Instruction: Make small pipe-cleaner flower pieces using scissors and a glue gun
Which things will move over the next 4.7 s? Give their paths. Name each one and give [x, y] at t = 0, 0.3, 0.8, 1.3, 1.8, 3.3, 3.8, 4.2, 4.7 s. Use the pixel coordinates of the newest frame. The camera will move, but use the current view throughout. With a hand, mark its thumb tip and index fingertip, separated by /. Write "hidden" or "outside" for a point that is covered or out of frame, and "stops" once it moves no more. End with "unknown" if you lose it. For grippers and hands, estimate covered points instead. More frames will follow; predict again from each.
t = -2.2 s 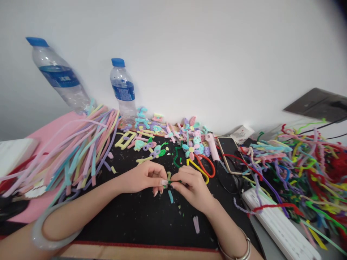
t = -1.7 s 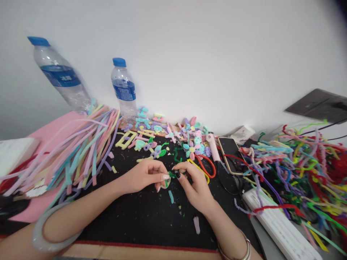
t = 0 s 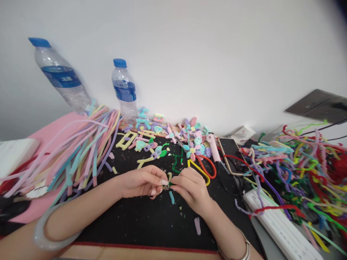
scissors with red and yellow handles: [200, 163] [200, 163] [200, 163] [200, 163] [200, 163] [204, 182] [211, 162] [213, 166] [193, 169]
long dark green pipe cleaner: [175, 162] [174, 162] [176, 163] [175, 161] [172, 160] [164, 155] [148, 137] [159, 140] [162, 142]
left hand: [167, 184]/[165, 185] [170, 183]/[166, 185] [171, 168]/[172, 178] [170, 175]/[171, 182] [166, 162]/[170, 169] [161, 153]/[158, 156] [154, 146]/[157, 148] [157, 151]/[161, 153] [158, 152]/[158, 155]
right hand: [172, 187]/[169, 185] [175, 181]/[172, 188] [182, 169]/[183, 178] [177, 172]/[181, 182] [177, 171]/[173, 173] [209, 194]/[204, 191] [208, 163]/[208, 169] [202, 167]/[204, 173] [191, 179]/[194, 171]

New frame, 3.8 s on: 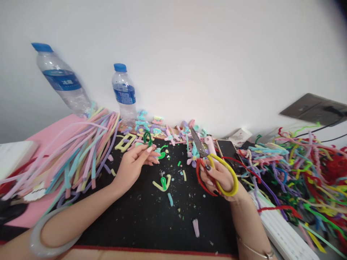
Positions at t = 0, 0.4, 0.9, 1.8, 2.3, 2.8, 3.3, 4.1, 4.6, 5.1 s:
scissors with red and yellow handles: [208, 163] [211, 168] [192, 171] [186, 179] [187, 168] [180, 172] [180, 167] stops
long dark green pipe cleaner: [147, 139] [158, 143] [161, 144] [171, 151] [157, 147] [151, 147] stops
small dark green pipe-cleaner leaf: hidden hidden hidden hidden hidden [161, 156] [172, 180] [179, 172] [174, 174] [174, 175]
pale yellow T-shaped pipe-cleaner piece: [142, 162] [142, 162] [142, 162] [142, 162] [142, 162] [142, 162] [142, 162] [147, 163] [170, 180] [172, 183]
left hand: [153, 148]/[156, 150] [156, 153]/[160, 155] [157, 154]/[157, 157] [162, 162]/[163, 167] [160, 158]/[163, 158] [160, 157]/[159, 159] [171, 183]/[172, 191] [150, 162]/[148, 162] [170, 179]/[171, 174] [171, 182]/[172, 185]
right hand: [205, 164]/[205, 171] [200, 169]/[202, 175] [189, 181]/[192, 173] [181, 186]/[194, 181] [186, 173]/[190, 171] [183, 174]/[185, 169] [176, 181]/[174, 191] [180, 174]/[180, 171] [180, 173]/[178, 172] [178, 172]/[174, 175]

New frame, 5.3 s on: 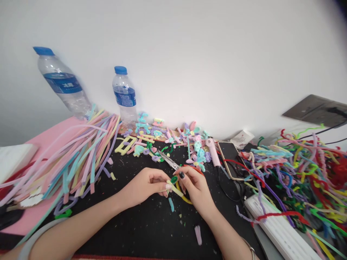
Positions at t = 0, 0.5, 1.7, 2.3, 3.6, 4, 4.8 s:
pink glue gun: [213, 152] [213, 152] [221, 149] [230, 146] [191, 171] [191, 171] [210, 149]
small dark green pipe-cleaner leaf: [174, 179] [175, 180] [159, 174] stops
pale yellow T-shaped pipe-cleaner piece: [172, 188] [174, 189] hidden hidden [161, 164] [161, 164] [160, 158]
left hand: [172, 186]/[172, 188] [173, 188]/[174, 190] [157, 169]/[163, 168] [156, 168]/[162, 164] [154, 169]/[159, 169] [153, 168]/[158, 169] [152, 164]/[157, 164]
right hand: [180, 174]/[176, 177] [179, 177]/[179, 183] [218, 151]/[221, 149] [219, 154]/[220, 154] [189, 179]/[190, 183] [187, 180]/[187, 179] [211, 158]/[212, 146]

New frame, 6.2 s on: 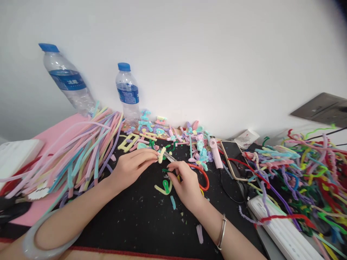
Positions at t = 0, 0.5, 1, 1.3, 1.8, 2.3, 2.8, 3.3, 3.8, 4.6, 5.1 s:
small dark green pipe-cleaner leaf: [165, 171] [176, 171] [174, 170] [169, 169] [169, 169] [169, 168] [167, 170] [167, 170] [168, 170] [168, 174] [173, 174]
pale yellow T-shaped pipe-cleaner piece: [162, 155] [163, 162] [165, 169] [164, 169] [163, 169] [163, 169] [164, 172] [164, 172] [164, 171] [165, 176] [168, 181]
left hand: [153, 159]/[158, 160] [157, 164]/[160, 164] [161, 170]/[164, 171] [161, 169]/[163, 170] [161, 168]/[161, 169] [161, 168]/[161, 170] [161, 170]/[162, 171] [161, 169]/[162, 170] [161, 170]/[161, 170] [164, 172]/[162, 172] [168, 177]/[168, 175]
right hand: [172, 172]/[166, 168] [179, 172]/[173, 170] [179, 172]/[178, 174] [177, 173]/[172, 172] [176, 174]/[171, 174] [177, 172]/[172, 173] [176, 174]/[171, 175] [175, 175]/[170, 176] [177, 174]/[171, 176] [176, 175]/[171, 174] [176, 172]/[175, 181]

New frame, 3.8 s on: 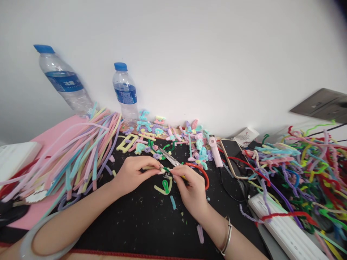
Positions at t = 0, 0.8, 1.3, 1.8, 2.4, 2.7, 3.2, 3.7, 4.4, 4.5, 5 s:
pink glue gun: [216, 152] [216, 152] [216, 152] [216, 152] [213, 145] [213, 145] [212, 145] [213, 145] [213, 144] [213, 144] [215, 151]
small dark green pipe-cleaner leaf: [166, 170] [167, 173] [171, 174] [171, 173] [161, 149] [160, 159] [160, 159] [160, 159] [145, 165] stops
pale yellow T-shaped pipe-cleaner piece: [163, 171] [164, 176] [168, 181] [167, 180] [161, 157] [157, 164] [153, 164] [154, 165] [142, 174] stops
left hand: [159, 170]/[160, 170] [163, 172]/[161, 172] [167, 176]/[167, 174] [167, 175]/[166, 175] [157, 156]/[155, 151] [155, 164]/[153, 155] [146, 153]/[141, 153] [152, 166]/[147, 167] [144, 158]/[129, 166] [143, 148]/[142, 146] [145, 142]/[149, 141]
right hand: [176, 174]/[170, 176] [175, 175]/[170, 173] [175, 172]/[174, 181] [179, 168]/[175, 174] [215, 152]/[213, 148] [214, 152]/[212, 149] [213, 152]/[210, 150] [212, 152]/[208, 152] [211, 153]/[207, 153] [210, 153]/[206, 154] [192, 161]/[189, 159]

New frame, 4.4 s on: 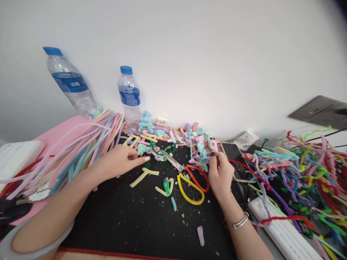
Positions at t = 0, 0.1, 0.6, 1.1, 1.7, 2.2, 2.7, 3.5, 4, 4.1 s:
scissors with red and yellow handles: [186, 176] [186, 176] [186, 176] [184, 171] [192, 170] stops
pink glue gun: [214, 147] [214, 147] [216, 154] stops
long dark green pipe cleaner: [155, 149] [155, 149] [155, 148] [156, 145] [180, 173] [178, 174] [182, 174] [192, 156] stops
purple and pink pipe-cleaner flower: hidden hidden hidden [152, 150] [152, 150] [152, 150] [152, 150] [152, 155] [152, 157] [151, 157]
left hand: [146, 159]/[131, 167] [145, 149]/[144, 147] [148, 143]/[152, 143] [147, 141]/[150, 139] [155, 152]/[152, 149] [167, 172]/[169, 166] [173, 192]/[170, 199] [156, 154]/[158, 152] [154, 156]/[157, 149] [155, 156]/[157, 148]
right hand: [212, 156]/[208, 156] [211, 156]/[207, 157] [193, 163]/[191, 161] [183, 169]/[181, 161] [179, 175]/[176, 170] [180, 173]/[178, 179] [171, 203]/[174, 193] [200, 162]/[199, 172] stops

